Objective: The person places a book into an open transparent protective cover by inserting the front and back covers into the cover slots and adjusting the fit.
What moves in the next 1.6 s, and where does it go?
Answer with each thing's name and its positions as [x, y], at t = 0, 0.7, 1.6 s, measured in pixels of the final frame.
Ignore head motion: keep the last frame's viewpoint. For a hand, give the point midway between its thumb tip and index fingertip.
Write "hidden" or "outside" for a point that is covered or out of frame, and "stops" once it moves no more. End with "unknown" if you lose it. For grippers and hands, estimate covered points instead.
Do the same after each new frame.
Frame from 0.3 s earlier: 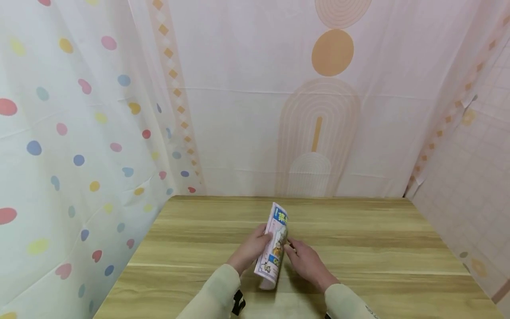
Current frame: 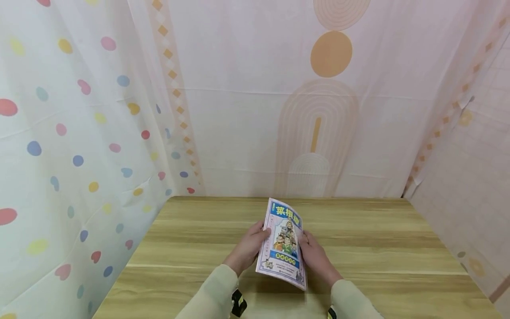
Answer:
left hand: [259, 222] [251, 233] [250, 241]
right hand: [290, 231] [301, 231] [296, 241]

